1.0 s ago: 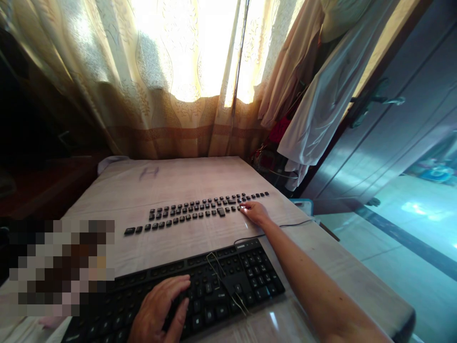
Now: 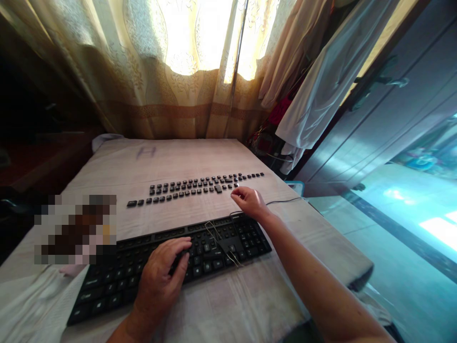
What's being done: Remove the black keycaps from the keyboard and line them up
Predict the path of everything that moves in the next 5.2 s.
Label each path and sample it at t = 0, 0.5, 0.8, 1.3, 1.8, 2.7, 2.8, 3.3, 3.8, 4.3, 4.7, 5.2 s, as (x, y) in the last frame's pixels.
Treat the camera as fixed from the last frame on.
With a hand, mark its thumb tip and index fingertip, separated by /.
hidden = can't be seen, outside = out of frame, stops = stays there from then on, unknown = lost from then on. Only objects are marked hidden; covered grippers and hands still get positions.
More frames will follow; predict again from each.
wire keycap puller with black handle: (223, 245) (217, 247) (212, 248) (228, 281) (252, 268) (254, 216) (253, 217) (251, 218) (249, 222) (247, 218) (242, 216) (248, 216)
left hand: (185, 255)/(190, 247) (185, 257)/(191, 248) (204, 281)/(203, 258) (217, 295)/(212, 289) (228, 287)/(223, 280) (234, 288)/(241, 285) (233, 287)/(240, 284) (232, 283)/(239, 281) (232, 283)/(239, 281) (231, 282)/(239, 279) (232, 282)/(239, 280) (228, 280)/(239, 275)
right hand: (232, 196)/(230, 198) (222, 230)/(211, 216) (210, 238)/(215, 214) (218, 278)/(219, 282) (240, 264)/(242, 259) (244, 223)/(246, 222) (243, 224)/(245, 222) (241, 226)/(243, 226) (239, 228)/(241, 229) (240, 224)/(240, 226) stops

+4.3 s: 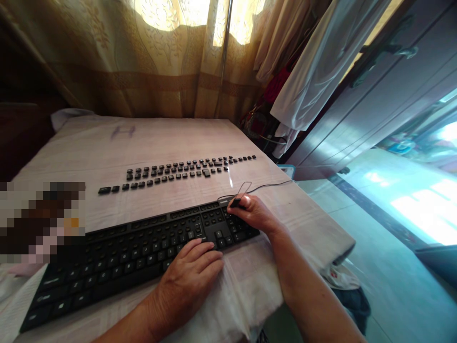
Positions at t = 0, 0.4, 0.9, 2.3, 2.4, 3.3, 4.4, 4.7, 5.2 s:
wire keycap puller with black handle: (235, 202) (229, 200) (236, 200) (240, 196) (237, 199) (224, 219) (214, 211) stops
left hand: (215, 270)/(225, 265) (216, 269)/(224, 266) (213, 267)/(225, 261) (219, 220)/(219, 217) (220, 220)/(218, 218) (179, 239)/(180, 233) (174, 239)/(175, 231) (174, 240)/(174, 230) (175, 239)/(176, 228)
right hand: (228, 209)/(227, 211) (224, 210)/(226, 213) (227, 207)/(227, 211) (230, 205)/(228, 204) (229, 206)/(227, 204) (227, 210)/(217, 208) (223, 247)/(218, 238) (184, 237)/(176, 225) (180, 233)/(179, 231)

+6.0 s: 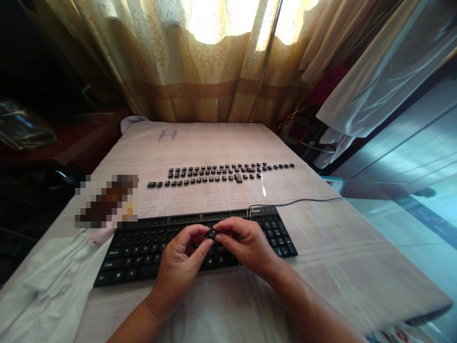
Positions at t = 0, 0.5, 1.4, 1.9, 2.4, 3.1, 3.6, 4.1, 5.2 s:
wire keycap puller with black handle: (249, 218) (249, 218) (249, 218) (249, 218) (249, 218) (249, 218) (251, 233) (304, 179) (280, 211)
black keycap: (211, 233) (213, 234) (271, 174) (264, 174) stops
right hand: (216, 234)/(213, 232) (213, 239)/(210, 231) (272, 176)/(268, 173) (265, 176)/(262, 172) (267, 177)/(263, 170) (254, 213)/(242, 213) (251, 218)/(245, 220) (278, 195)/(280, 192) (263, 207)/(264, 209)

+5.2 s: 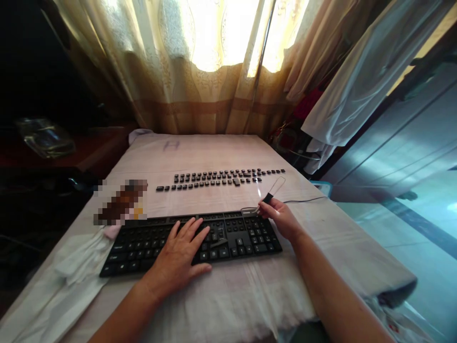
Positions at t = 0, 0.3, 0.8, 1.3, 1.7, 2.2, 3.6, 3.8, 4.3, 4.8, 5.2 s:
wire keycap puller with black handle: (268, 198) (270, 204) (262, 208) (251, 211) (259, 208) (273, 204) (254, 214) (258, 211) (250, 214) (264, 215) (274, 216)
black keycap: hidden hidden hidden hidden hidden hidden hidden hidden hidden (264, 202) (272, 195)
left hand: (207, 263)/(209, 228) (207, 260)/(212, 236) (209, 264)/(219, 246) (210, 266)/(219, 246) (209, 265)/(219, 245) (207, 264)/(219, 246) (207, 264)/(218, 247) (206, 264)/(219, 248) (205, 264)/(217, 247) (201, 261)/(210, 243) (196, 257)/(203, 235)
right hand: (258, 203)/(259, 206) (260, 209)/(261, 212) (256, 217)/(252, 215) (249, 220)/(252, 223) (254, 216)/(252, 218) (264, 210)/(262, 212) (257, 220)/(251, 214) (264, 214)/(256, 212) (251, 223)/(247, 218) (262, 205)/(258, 200) (270, 198)/(268, 196)

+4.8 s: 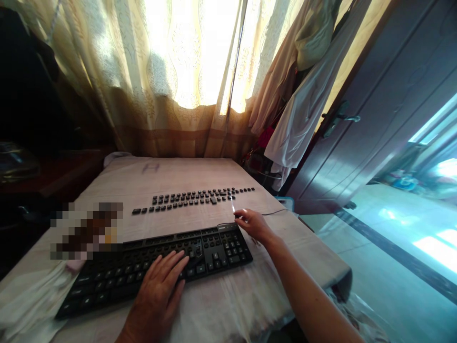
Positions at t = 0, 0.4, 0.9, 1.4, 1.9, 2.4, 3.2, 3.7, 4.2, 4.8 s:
wire keycap puller with black handle: (239, 230) (248, 230) (248, 230) (248, 230) (248, 230) (248, 230) (248, 230) (247, 231) (254, 222) (242, 227)
black keycap: (237, 217) (245, 210) (245, 210) (243, 203) (239, 196) stops
left hand: (178, 280)/(188, 259) (174, 277)/(181, 253) unknown
right hand: (236, 220)/(232, 216) (244, 214)/(242, 212) (244, 215)/(241, 212) (242, 206)/(239, 205) (239, 197)/(236, 196) (239, 198)/(236, 196) (244, 202)/(242, 201) (248, 235)/(248, 233) (248, 221)/(252, 224) (236, 233)/(235, 233)

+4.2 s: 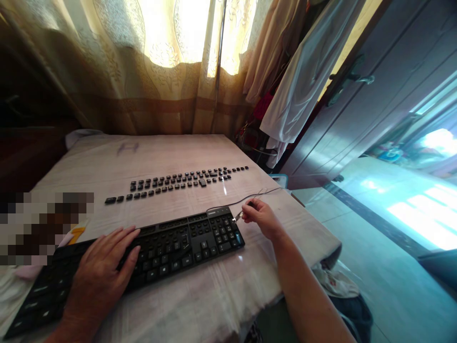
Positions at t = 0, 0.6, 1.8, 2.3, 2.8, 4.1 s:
wire keycap puller with black handle: (247, 207) (233, 213) (245, 206) (244, 207) (222, 227) (249, 220)
black keycap: hidden hidden hidden hidden (200, 243) (185, 246)
left hand: (138, 251)/(140, 231) (138, 251)/(141, 230) (140, 252)/(142, 231) (142, 252)/(147, 233) (200, 252)/(196, 236) (187, 249)/(190, 241)
right hand: (240, 206)/(244, 209) (226, 220)/(225, 220) (231, 211)/(233, 213) (230, 212)/(233, 213) (204, 234)/(208, 238) (241, 220)/(244, 221)

